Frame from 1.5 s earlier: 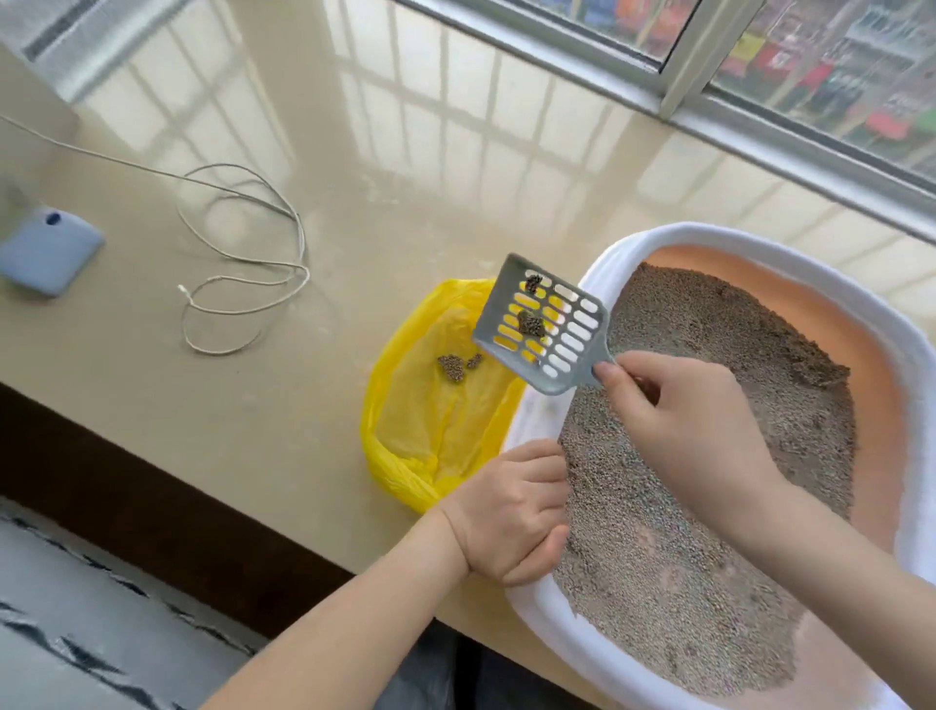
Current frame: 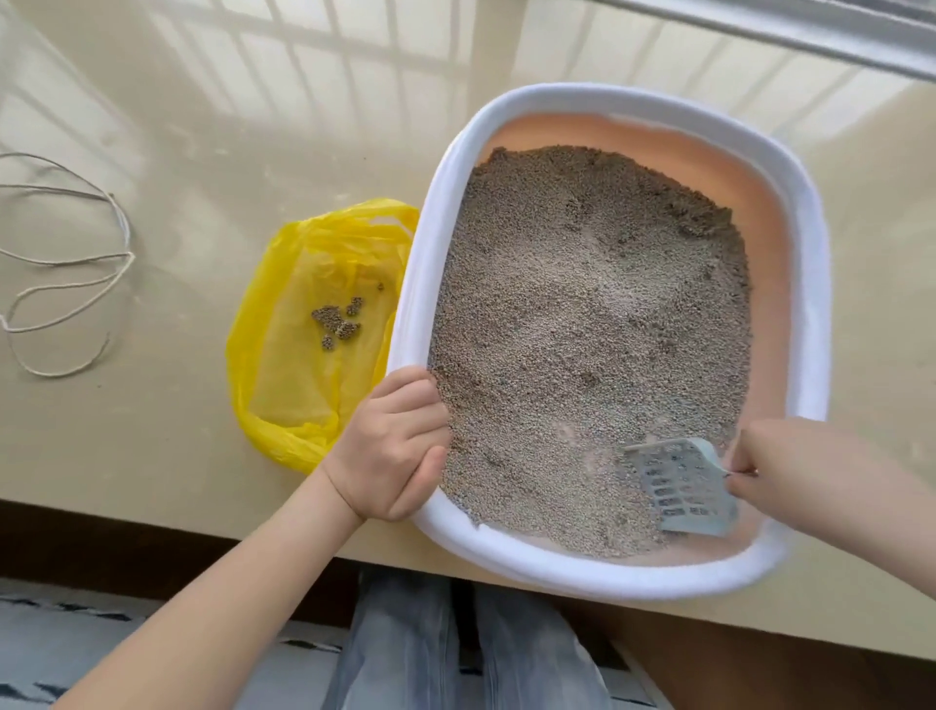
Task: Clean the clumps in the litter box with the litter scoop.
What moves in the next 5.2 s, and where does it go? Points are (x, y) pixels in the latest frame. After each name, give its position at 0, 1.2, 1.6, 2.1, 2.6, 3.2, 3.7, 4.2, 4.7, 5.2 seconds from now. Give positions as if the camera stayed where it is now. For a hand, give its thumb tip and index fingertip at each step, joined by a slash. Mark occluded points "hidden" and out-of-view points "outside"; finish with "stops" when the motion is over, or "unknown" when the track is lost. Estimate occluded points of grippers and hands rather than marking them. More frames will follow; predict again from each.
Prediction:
light blue slotted litter scoop: (690, 485) (502, 422) (499, 381) (580, 409) (606, 443) (603, 365) (586, 349) (543, 365) (470, 259) (349, 268)
right hand: (743, 477)/(788, 480) (522, 422)/(532, 458) (525, 401)/(521, 433) (605, 463)/(612, 505) (627, 483)/(617, 505) (606, 414)/(593, 444) (596, 409)/(582, 440) (564, 419)/(555, 455) (506, 332)/(513, 380) (408, 319)/(425, 335)

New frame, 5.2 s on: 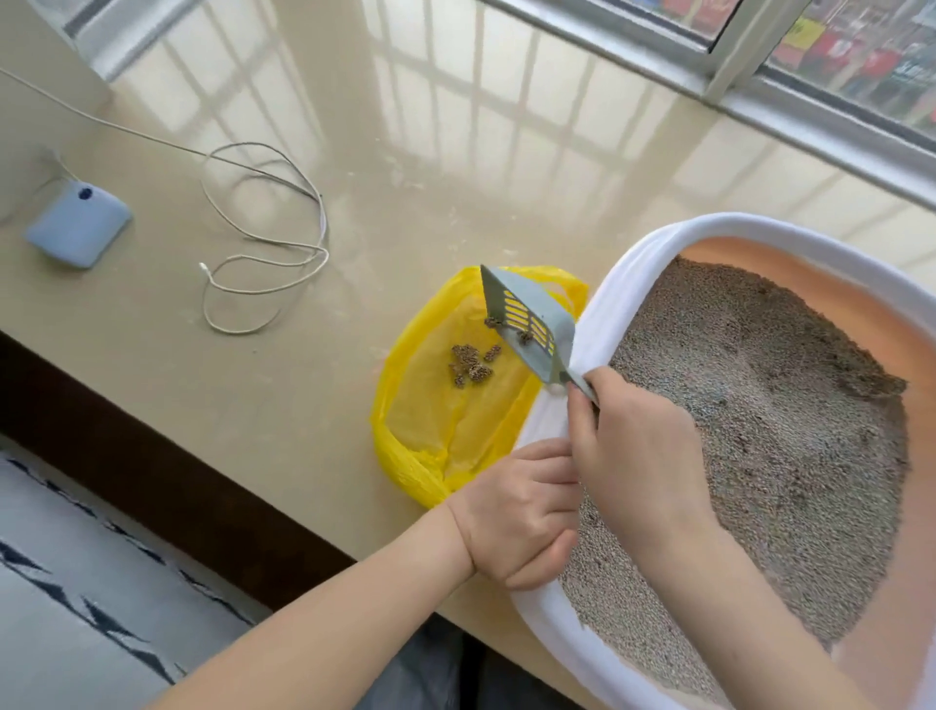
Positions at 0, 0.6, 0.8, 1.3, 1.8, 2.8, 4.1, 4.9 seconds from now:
light blue slotted litter scoop: (535, 331) (543, 337) (592, 326) (811, 542) (797, 554) (836, 389) (820, 382) (763, 441)
left hand: (575, 503)/(555, 517) (586, 497)/(556, 517) (587, 507)/(552, 523) (632, 379)/(648, 323) (657, 330)/(684, 258) (670, 449)/(602, 465) (643, 458)/(593, 467) (601, 503)/(555, 494)
right hand: (574, 394)/(589, 415) (590, 395)/(604, 431) (609, 385)/(602, 422) (836, 601)/(830, 657) (794, 595)/(769, 598) (815, 417)/(782, 419) (793, 439)/(761, 452) (769, 512)/(746, 542)

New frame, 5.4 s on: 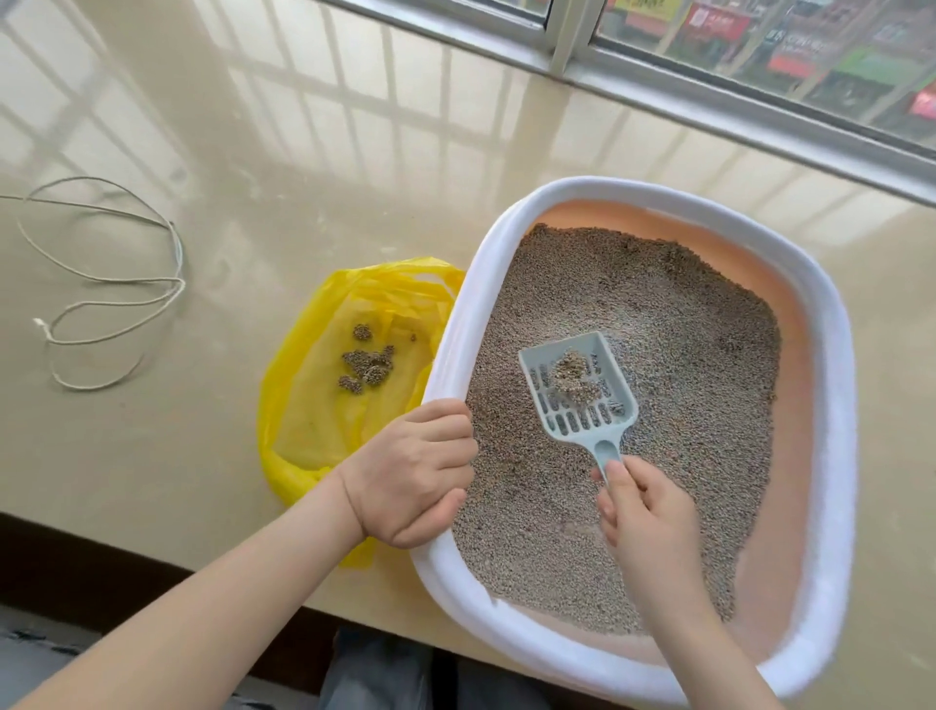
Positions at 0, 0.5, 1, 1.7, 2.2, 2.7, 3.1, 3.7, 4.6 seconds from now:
light blue slotted litter scoop: (582, 398) (513, 299) (394, 337) (352, 318) (366, 312) (533, 253) (698, 408) (737, 389) (686, 239)
left hand: (474, 465)/(452, 477) (469, 461)/(457, 474) (469, 465)/(455, 473) (464, 470)/(449, 480) (467, 466)/(449, 479) (471, 463)/(453, 475) (479, 461)/(492, 460) (482, 373)/(516, 321) (489, 373)/(514, 349)
right hand: (608, 460)/(590, 488) (552, 373)/(545, 409) (447, 351)/(463, 386) (459, 396)/(428, 379) (442, 358)/(436, 365) (586, 314)/(568, 333) (746, 462)/(742, 502) (776, 443)/(756, 475) (715, 242)/(750, 265)

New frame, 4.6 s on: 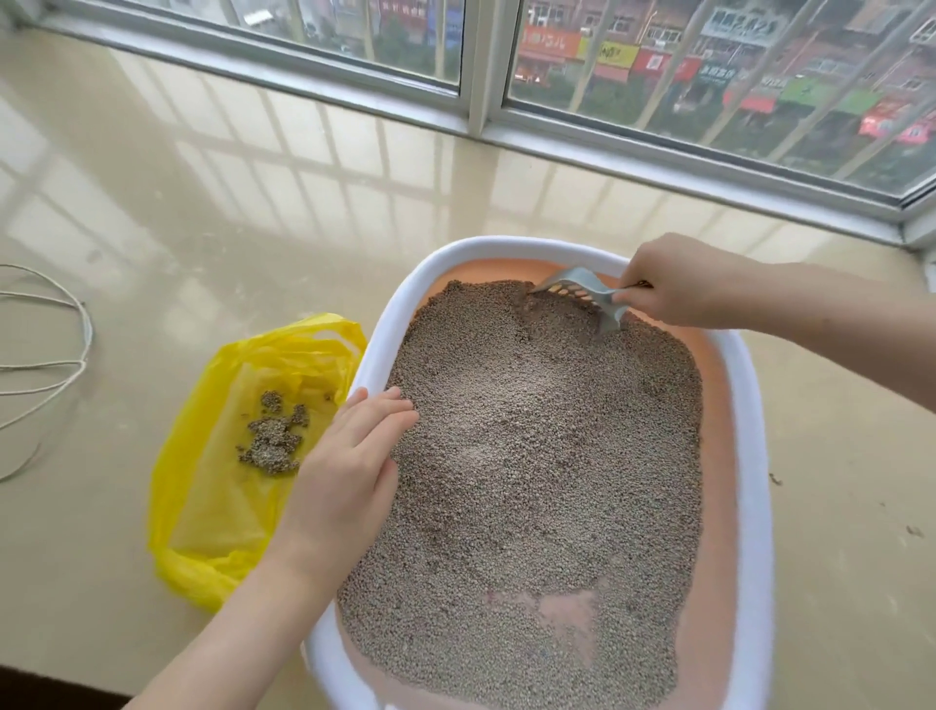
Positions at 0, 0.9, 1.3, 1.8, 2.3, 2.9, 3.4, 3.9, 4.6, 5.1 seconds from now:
light blue slotted litter scoop: (584, 291) (488, 348) (495, 355) (518, 411) (574, 460) (508, 434) (427, 383) (267, 417) (293, 373) (583, 373)
left hand: (382, 445)/(412, 416) (376, 460)/(415, 425) (379, 454)/(416, 425) (390, 453)/(418, 436) (384, 504)/(346, 548) (378, 502)/(348, 546) (385, 513)/(351, 550) (365, 582)/(337, 573) (365, 569)/(337, 582) (414, 542)/(366, 577)
right hand: (610, 293)/(646, 314) (507, 359)/(496, 388) (530, 389)/(515, 419) (563, 465)/(543, 499) (625, 502)/(616, 543) (547, 496)/(529, 532) (481, 457)/(458, 499) (320, 453)/(343, 486) (339, 413)/(354, 464) (631, 401)/(618, 432)

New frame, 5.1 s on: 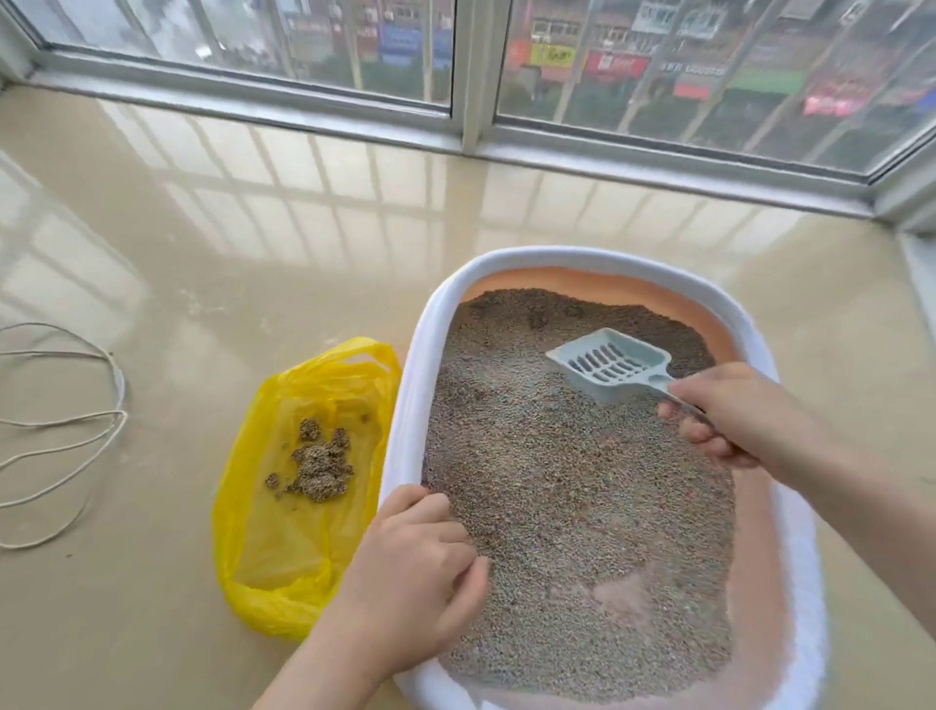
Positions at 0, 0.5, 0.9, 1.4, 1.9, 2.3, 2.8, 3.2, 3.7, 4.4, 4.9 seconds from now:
light blue slotted litter scoop: (617, 367) (561, 339) (536, 330) (563, 401) (593, 434) (627, 357) (506, 328) (511, 326) (531, 365) (478, 377) (319, 454)
left hand: (484, 544)/(445, 583) (483, 541)/(445, 579) (481, 541)/(444, 577) (481, 534)/(446, 578) (482, 533)/(442, 574) (482, 531)/(445, 572) (481, 532)/(445, 574) (485, 532)/(446, 572) (483, 531)/(444, 574) (482, 540)/(447, 581) (453, 559)/(425, 590)
right hand: (666, 388)/(659, 418) (588, 323)/(585, 337) (549, 368)/(535, 391) (595, 458)/(582, 494) (625, 492)/(613, 529) (662, 399)/(651, 432) (550, 335)/(530, 334) (546, 362)/(535, 392) (565, 415)/(556, 450) (541, 427)/(532, 472) (367, 448)/(398, 485)

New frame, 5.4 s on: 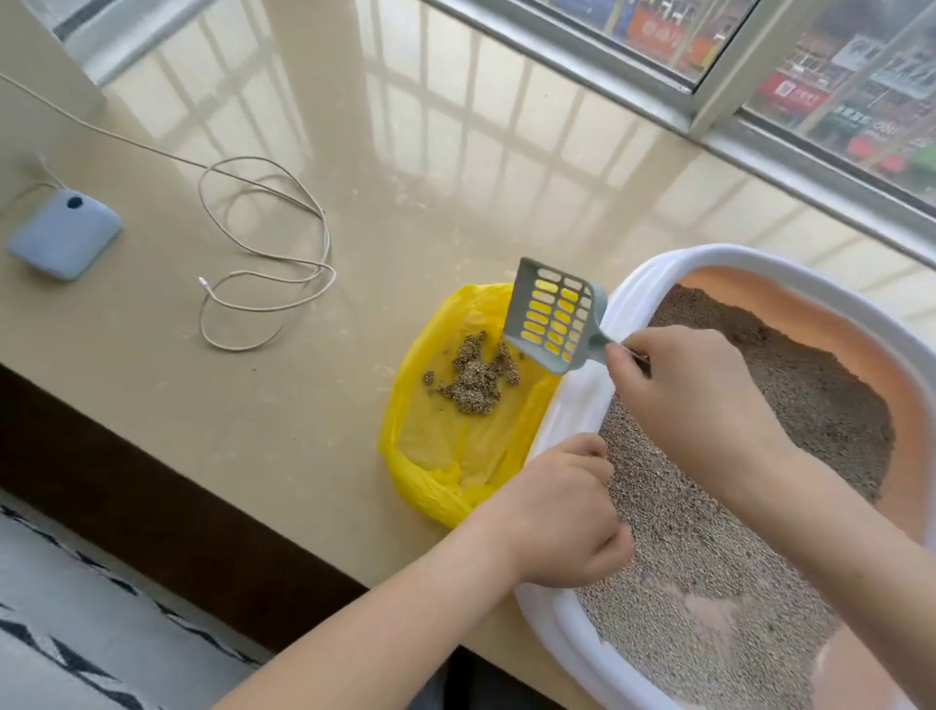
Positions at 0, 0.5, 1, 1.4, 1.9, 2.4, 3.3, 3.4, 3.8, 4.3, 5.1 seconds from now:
light blue slotted litter scoop: (560, 319) (783, 363) (737, 299) (708, 326) (706, 329) (723, 303) (720, 380) (736, 350) (832, 365) (747, 362) (642, 496)
left hand: (622, 514)/(577, 534) (631, 511)/(589, 532) (604, 414)/(636, 342) (596, 407)/(642, 343) (650, 468)/(661, 462) (668, 512)/(674, 505) (612, 593)/(569, 590) (609, 590)/(566, 587) (612, 592)/(564, 585) (612, 589)/(570, 588) (610, 583)/(573, 585)
right hand: (610, 342)/(651, 386) (827, 417)/(804, 451) (808, 336)/(781, 325) (755, 330)/(738, 336) (759, 337)/(744, 352) (789, 327)/(757, 327) (786, 368)/(787, 386) (805, 345)/(778, 352) (912, 399)/(866, 384) (781, 349)/(807, 364) (660, 508)/(694, 546)

